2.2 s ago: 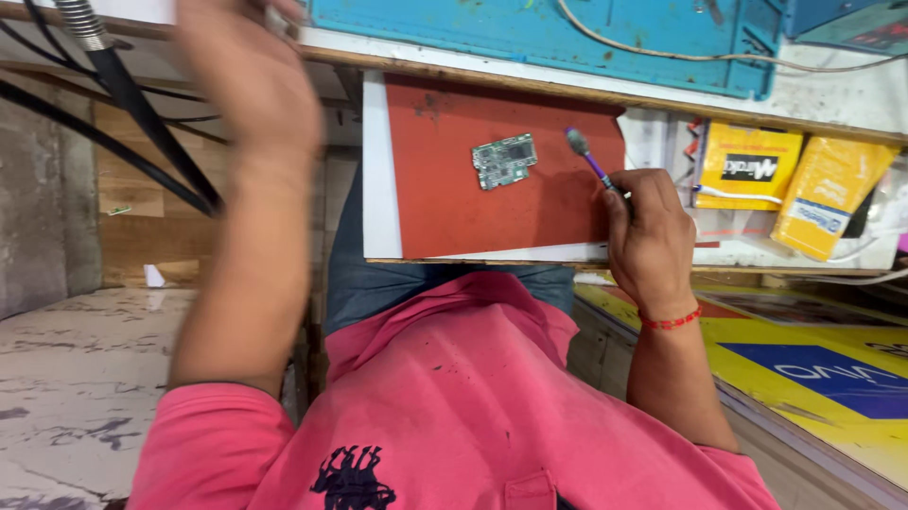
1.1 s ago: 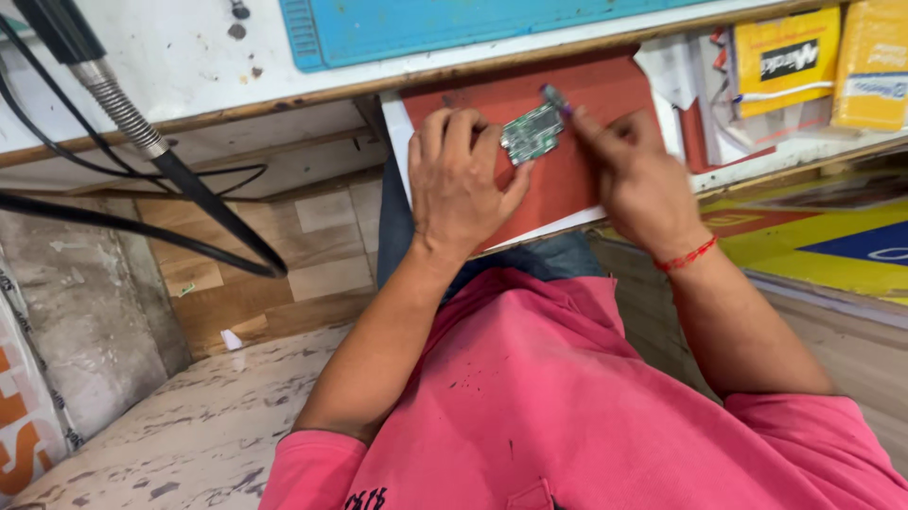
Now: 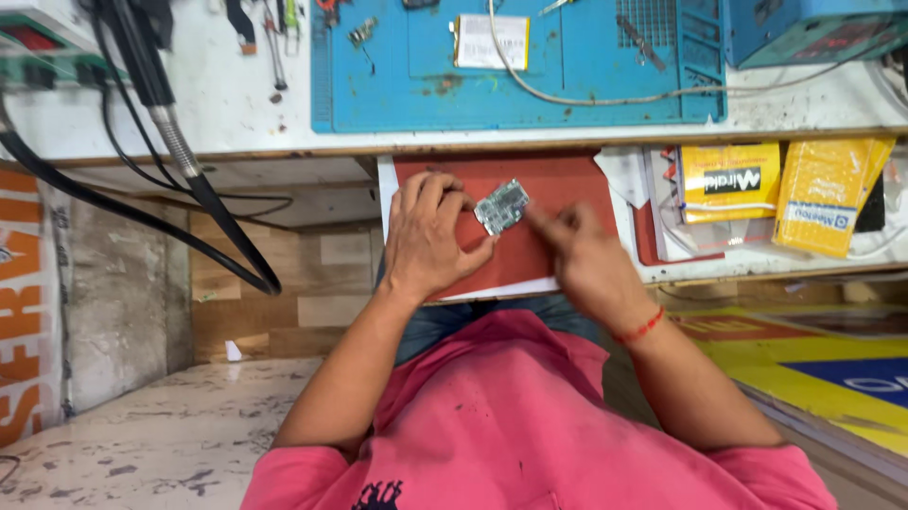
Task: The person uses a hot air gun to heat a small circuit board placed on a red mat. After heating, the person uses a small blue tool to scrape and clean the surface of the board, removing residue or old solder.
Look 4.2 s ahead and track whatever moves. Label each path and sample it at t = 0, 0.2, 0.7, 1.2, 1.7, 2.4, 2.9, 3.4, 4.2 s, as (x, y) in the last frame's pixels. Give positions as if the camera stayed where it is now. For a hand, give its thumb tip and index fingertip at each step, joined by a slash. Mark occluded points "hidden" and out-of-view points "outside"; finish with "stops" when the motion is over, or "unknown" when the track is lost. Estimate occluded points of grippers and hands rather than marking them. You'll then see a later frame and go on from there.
purple toothbrush: (521, 207) (508, 226) (525, 205) (517, 196) (508, 214) (503, 194) (510, 198) (495, 226) (508, 223)
small green circuit board: (502, 207) (502, 207) (506, 205) (500, 208) (503, 204) (496, 200) (498, 202) (495, 213) (491, 224)

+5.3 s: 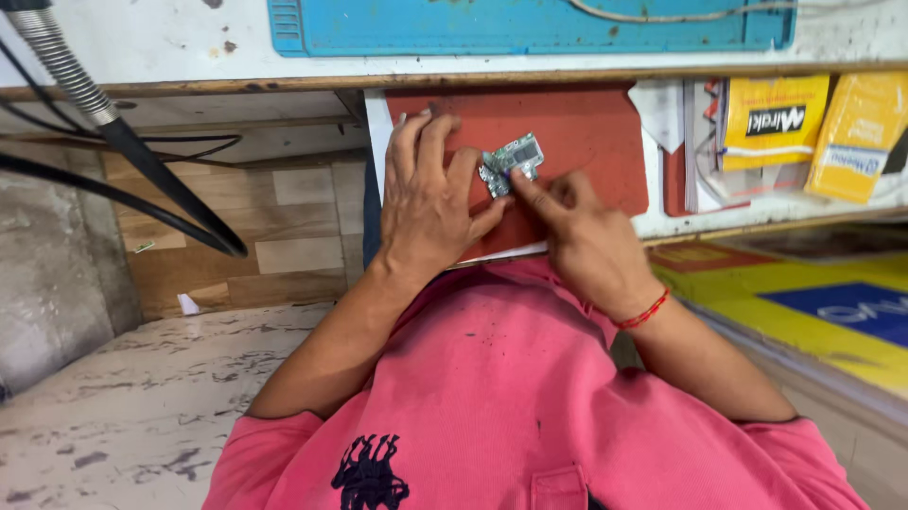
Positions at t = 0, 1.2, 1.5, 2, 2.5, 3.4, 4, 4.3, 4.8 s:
purple toothbrush: (506, 171) (507, 167) (513, 147) (500, 153) (494, 160) (514, 132) (489, 167) (515, 138) (516, 132)
small green circuit board: (511, 164) (504, 156) (492, 164) (483, 169) (488, 166) (487, 153) (494, 154) (488, 160) (485, 155)
left hand: (499, 200)/(471, 160) (498, 194)/(467, 158) (488, 193)/(455, 171) (477, 202)/(450, 172) (480, 198)/(449, 167) (482, 192)/(450, 162) (482, 193)/(452, 158) stops
right hand: (565, 208)/(527, 163) (563, 206)/(528, 159) (552, 203)/(516, 160) (552, 202)/(502, 164) (551, 206)/(504, 164) (555, 203)/(512, 156) (548, 209)/(500, 163) (553, 202)/(511, 155) (551, 201)/(516, 153)

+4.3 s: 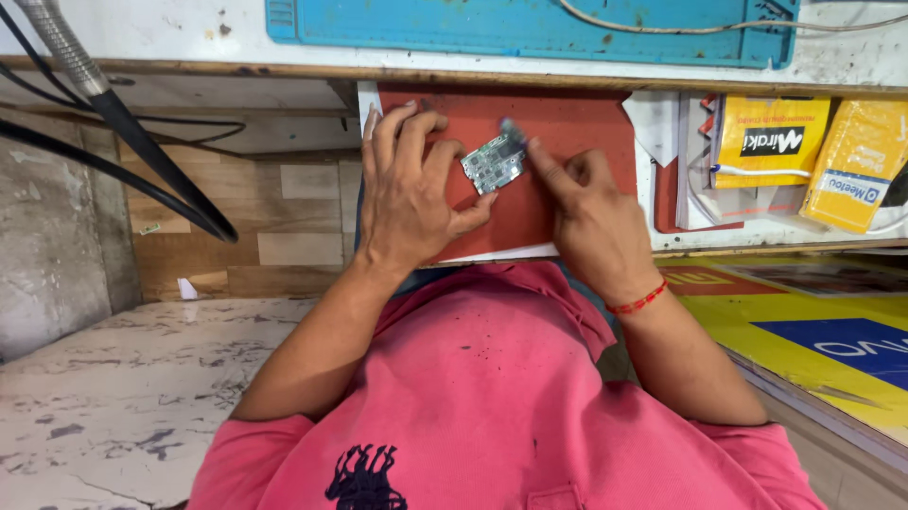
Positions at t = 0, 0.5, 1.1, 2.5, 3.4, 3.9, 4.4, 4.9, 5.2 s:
purple toothbrush: (522, 140) (524, 134) (499, 121) (520, 144) (498, 178) (499, 169) (512, 168) (506, 165) (514, 146)
left hand: (487, 192)/(455, 150) (482, 190)/(454, 150) (486, 193)/(459, 153) (485, 195)/(452, 156) (483, 190)/(458, 152) (485, 193)/(461, 152) (491, 189)/(465, 138) (490, 191)/(467, 128) (493, 191)/(467, 129)

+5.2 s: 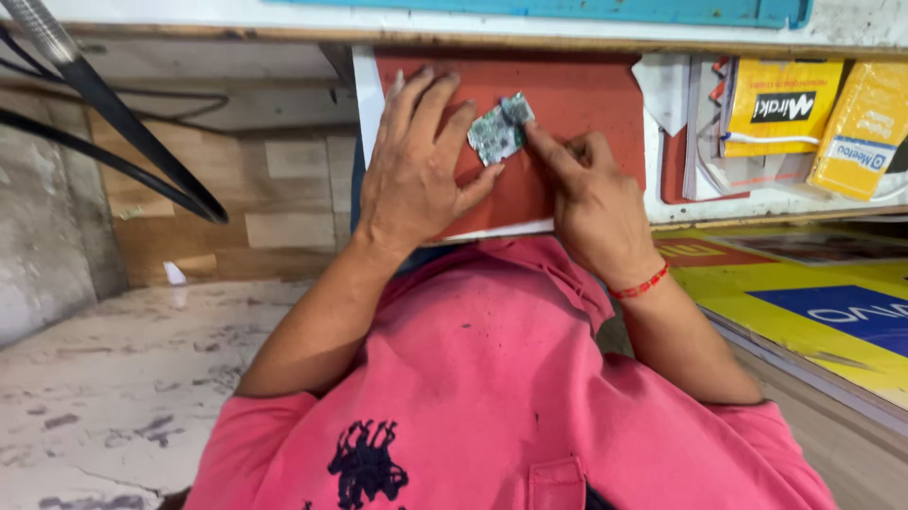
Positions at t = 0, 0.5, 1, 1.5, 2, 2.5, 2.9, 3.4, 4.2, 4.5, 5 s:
purple toothbrush: (521, 122) (531, 99) (524, 116) (508, 136) (503, 162) (526, 131) (533, 97) (521, 127) (516, 146) (520, 161) (529, 151)
small green circuit board: (501, 129) (501, 124) (506, 121) (507, 120) (506, 125) (507, 126) (505, 123) (507, 129) (515, 133) (515, 142) (520, 142)
left hand: (499, 169)/(474, 104) (497, 171)/(474, 117) (496, 168)/(477, 116) (494, 169)/(474, 108) (494, 170)/(476, 95) (501, 172)/(476, 128) (498, 168)/(473, 124) (500, 170)/(479, 125) (500, 182)/(470, 141) stops
right hand: (556, 188)/(519, 143) (561, 175)/(522, 126) (564, 181)/(528, 132) (563, 186)/(524, 138) (549, 198)/(501, 144) (579, 188)/(544, 136) (568, 172)/(529, 121) (566, 182)/(530, 135) (566, 205)/(538, 155) (567, 201)/(539, 147) (569, 197)/(538, 147)

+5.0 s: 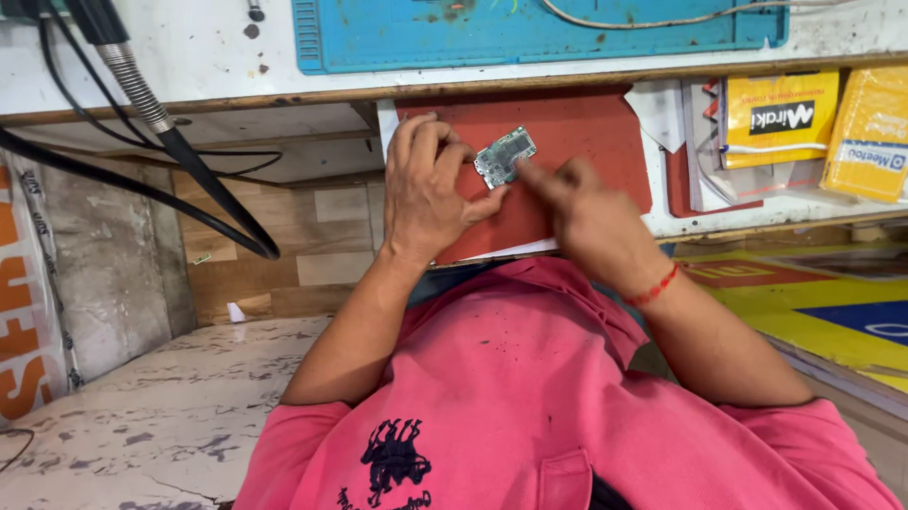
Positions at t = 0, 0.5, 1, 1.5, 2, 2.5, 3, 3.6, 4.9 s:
purple toothbrush: (514, 163) (518, 157) (519, 146) (523, 142) (531, 130) (527, 133) (506, 128) (503, 127) (495, 173)
small green circuit board: (505, 156) (503, 156) (500, 156) (498, 158) (500, 152) (499, 150) (496, 149) (492, 137) (497, 153)

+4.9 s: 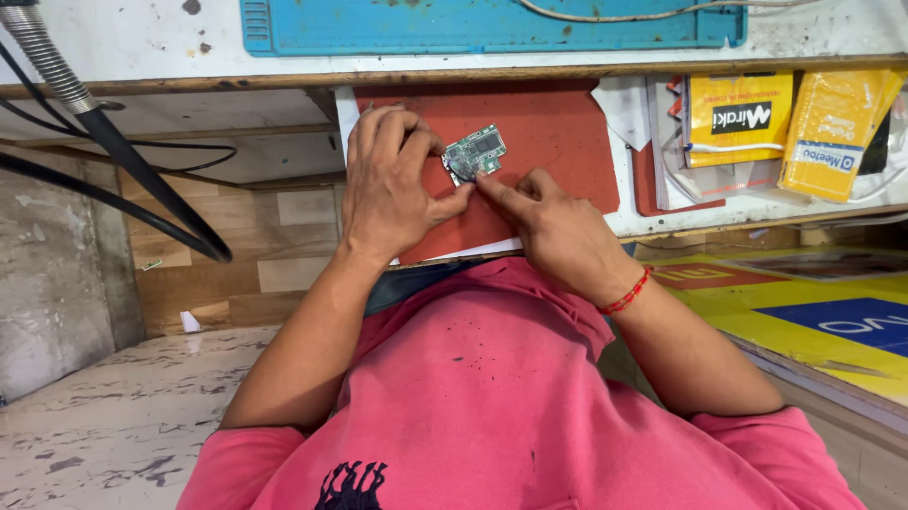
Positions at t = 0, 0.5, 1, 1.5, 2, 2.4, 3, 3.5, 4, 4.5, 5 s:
purple toothbrush: (472, 174) (472, 172) (495, 170) (501, 136) (500, 128) (479, 169) (509, 125) (482, 141) (474, 154) (510, 133) (483, 162)
right hand: (531, 209)/(488, 164) (527, 206)/(489, 164) (529, 208)/(498, 164) (533, 190)/(498, 151) (533, 184)/(499, 143) (535, 194)/(494, 150) (537, 186)/(502, 142) (524, 186)/(492, 143) (516, 201)/(482, 157) (542, 185)/(519, 138) (545, 191)/(504, 153)

